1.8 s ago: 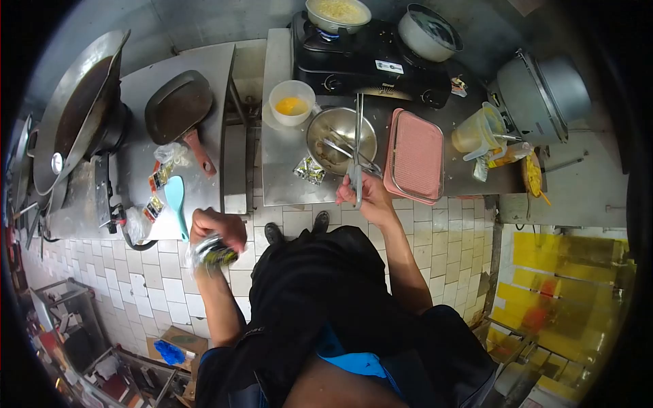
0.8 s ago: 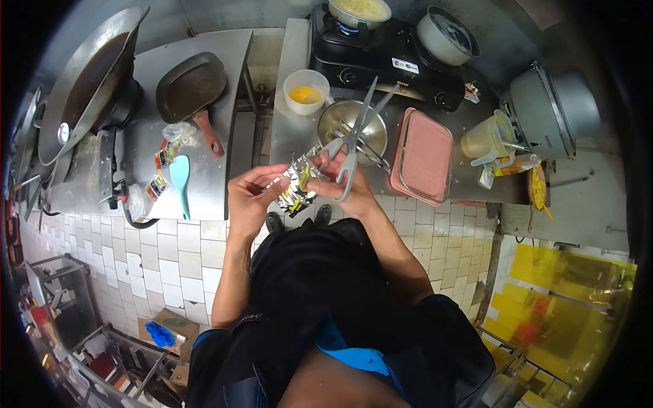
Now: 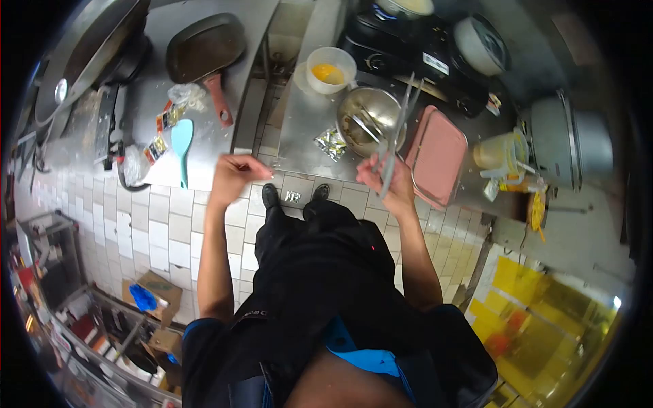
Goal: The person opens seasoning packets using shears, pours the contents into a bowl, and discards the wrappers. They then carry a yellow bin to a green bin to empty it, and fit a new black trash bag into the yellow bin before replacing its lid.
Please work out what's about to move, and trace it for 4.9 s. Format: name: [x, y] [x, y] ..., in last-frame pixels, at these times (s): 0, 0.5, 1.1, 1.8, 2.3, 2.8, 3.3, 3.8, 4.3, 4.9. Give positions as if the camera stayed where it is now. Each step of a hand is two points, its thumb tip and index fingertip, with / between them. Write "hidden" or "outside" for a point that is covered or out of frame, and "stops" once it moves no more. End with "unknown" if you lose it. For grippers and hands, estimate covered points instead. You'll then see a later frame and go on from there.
grey kitchen shears: [394, 143] [338, 222] [362, 203] [469, 214] [471, 182] [459, 146] [432, 130] [435, 134] [433, 115] [414, 125]
yellow-black foil seasoning packets: [312, 230] [307, 250] [297, 197] [324, 279] [393, 227] [414, 168] [391, 153] [361, 146] [311, 170] [386, 160]
steel mixing bowl with tongs: [370, 120] [370, 120] [370, 120] [370, 120] [370, 120] [370, 120] [370, 120] [370, 120] [389, 112] [403, 103]
left hand: [267, 174]/[262, 172] [300, 253]/[301, 249] [293, 197]/[293, 194] [320, 277]/[318, 279] [389, 224]/[385, 224] [393, 164]/[392, 158] [373, 148]/[381, 122] [352, 149]/[351, 145] [301, 162]/[298, 160] [386, 150]/[384, 143]
right hand: [359, 173]/[371, 161] [348, 233]/[359, 221] [369, 210]/[372, 210] [454, 206]/[460, 208] [448, 197]/[454, 183] [424, 169]/[423, 158] [403, 153]/[400, 144] [413, 142]/[419, 145] [417, 125]/[421, 127] [394, 155]/[400, 143]

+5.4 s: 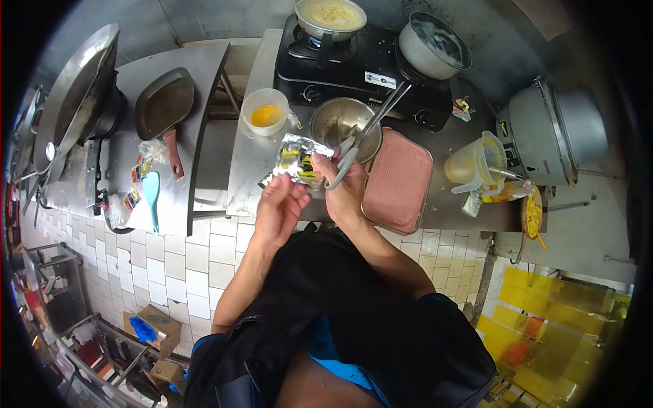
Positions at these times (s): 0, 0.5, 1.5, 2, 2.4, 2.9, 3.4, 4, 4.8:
grey kitchen shears: [359, 141] [338, 144] [313, 192] [315, 186] [318, 185] [313, 173] [316, 183] stops
yellow-black foil seasoning packets: [302, 161] [292, 153] [284, 152] [295, 169] [262, 178] [270, 152] [362, 130] stops
left hand: [286, 178]/[300, 175] [299, 163]/[296, 152] [292, 166]/[292, 169] [299, 180]/[299, 178] [264, 185]/[269, 181] [260, 150]/[276, 148] [355, 129]/[359, 120] [363, 131]/[363, 125] [357, 127]/[368, 127]
right hand: [317, 154]/[329, 156] [303, 165]/[315, 163] [310, 213]/[321, 227] [312, 194]/[319, 212] [325, 201]/[332, 204] [330, 182]/[336, 185] [375, 131]/[384, 122] [371, 136]/[371, 129] [375, 135]/[376, 131]

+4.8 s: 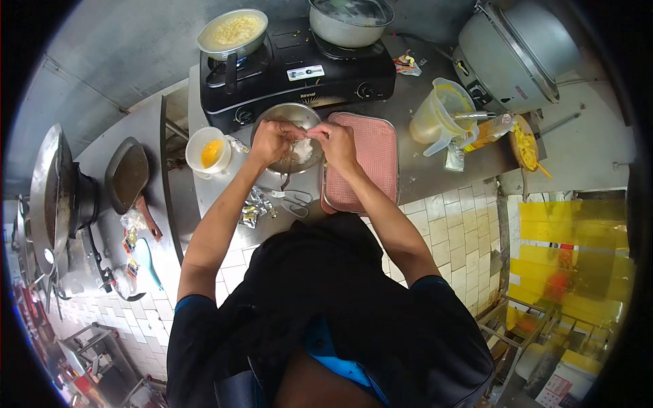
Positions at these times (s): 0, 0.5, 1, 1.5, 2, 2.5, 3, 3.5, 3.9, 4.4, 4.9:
yellow-black foil seasoning packets: [303, 134] [303, 130] [303, 131] [305, 132] [303, 131] [229, 188] [222, 191] stops
left hand: [291, 132]/[302, 128] [296, 127]/[298, 122] [292, 130]/[297, 126] [295, 130]/[297, 126] [294, 130]/[297, 126] [214, 187]/[213, 190] [267, 316]/[269, 325] [128, 249]/[121, 252] [125, 242]/[112, 247] [231, 211]/[224, 209] [236, 225]/[237, 216]
right hand: [312, 132]/[311, 128] [314, 123]/[314, 120] [309, 133]/[308, 122] [308, 132]/[308, 121] [309, 131]/[310, 117] [329, 147]/[333, 133] [281, 194]/[279, 178] [241, 223]/[227, 216] [304, 219]/[300, 204] [250, 222]/[244, 208] [247, 215]/[249, 213]

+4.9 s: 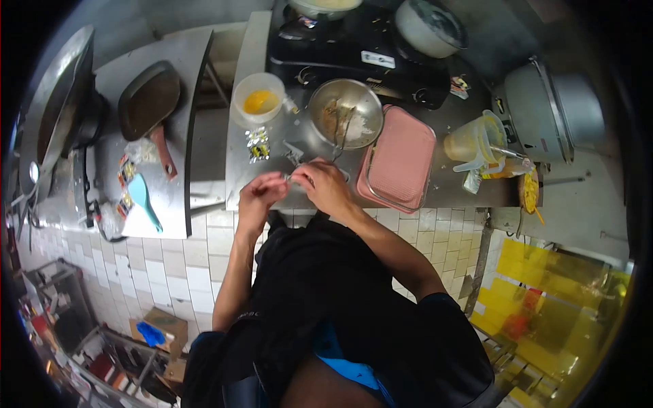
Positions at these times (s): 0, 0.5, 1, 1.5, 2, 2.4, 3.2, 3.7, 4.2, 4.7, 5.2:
grey kitchen shears: [298, 156] [298, 156] [298, 156] [298, 156] [317, 165] [320, 164] [285, 190] [308, 213] [328, 200] [366, 178] [388, 162]
yellow-black foil seasoning packets: [288, 178] [229, 204] [259, 209] [215, 247] [252, 208] [224, 216] [226, 217] [242, 152] [279, 138] [345, 133] [369, 126]
left hand: [279, 183]/[280, 173] [225, 212]/[224, 208] [256, 209]/[252, 207] [224, 241]/[224, 240] [246, 211]/[242, 208] [225, 211]/[228, 218] [211, 217]/[209, 212] [241, 170]/[225, 153] [288, 157]/[276, 140] [358, 148]/[350, 137] [388, 143]/[385, 138]
right hand: [297, 176]/[299, 173] [328, 181]/[333, 179] [428, 102]/[433, 95] [410, 136]/[412, 135] [333, 179]/[332, 165] [340, 177]/[341, 168] [297, 228]/[315, 216] [315, 248]/[318, 232] [331, 224]/[336, 219] [363, 197]/[369, 211] [389, 168]/[389, 188]

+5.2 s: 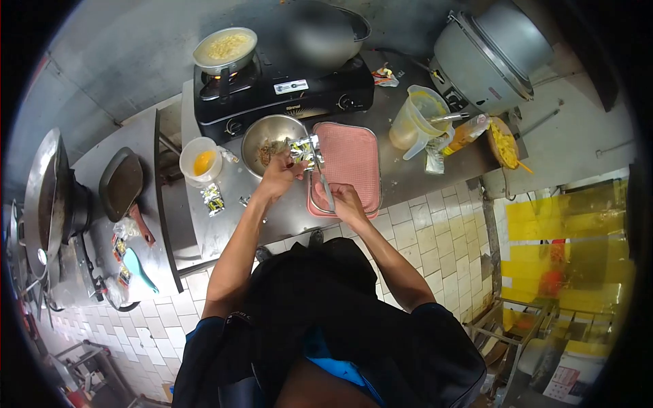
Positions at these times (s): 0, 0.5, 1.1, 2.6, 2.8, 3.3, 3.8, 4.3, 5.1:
grey kitchen shears: [321, 177] [326, 176] [274, 211] stops
yellow-black foil seasoning packets: [300, 151] [297, 147] [252, 139] [285, 143] [281, 139] [284, 139] [286, 139] [279, 145] [282, 138]
left hand: [308, 160]/[306, 157] [290, 148]/[292, 144] [241, 137]/[247, 137] [288, 142]/[289, 134] [282, 140]/[283, 133] [277, 141]/[283, 132] [276, 143]/[281, 135] [275, 146]/[276, 137] [211, 201]/[209, 193]
right hand: [316, 183]/[327, 201] [326, 185]/[339, 195] [295, 215]/[298, 215] [295, 141]/[298, 134] [295, 143]/[298, 141] [295, 138]/[294, 133] [299, 137]/[296, 131] [295, 144]/[295, 141] [290, 140]/[295, 138]

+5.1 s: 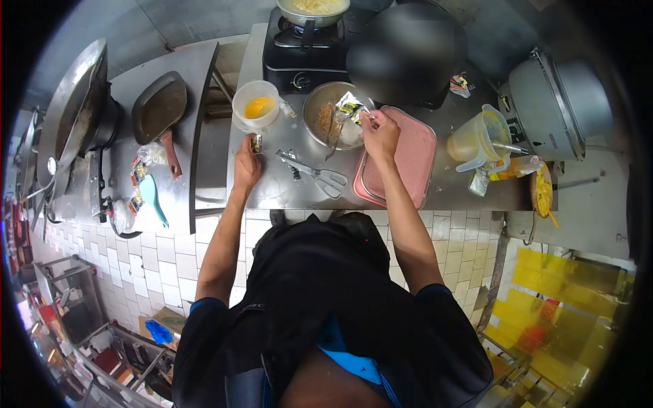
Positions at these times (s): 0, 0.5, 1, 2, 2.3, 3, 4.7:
yellow-black foil seasoning packets: [255, 144] [280, 144] [275, 166] [272, 163] [272, 166] hidden hidden
yellow-black foil seasoning packets: [353, 108] [355, 115] [352, 117] [296, 180] [287, 167] hidden hidden
left hand: [256, 149]/[256, 140] [283, 146]/[279, 138] [276, 166]/[280, 149] [268, 167]/[268, 151] [261, 168]/[261, 159] [336, 179]/[333, 149] [138, 202]/[126, 197]
right hand: [361, 113]/[365, 113] [364, 121]/[368, 121] [363, 124]/[367, 125] [304, 181]/[308, 175] [288, 165]/[289, 158] [320, 152]/[311, 159] [426, 115]/[425, 101]

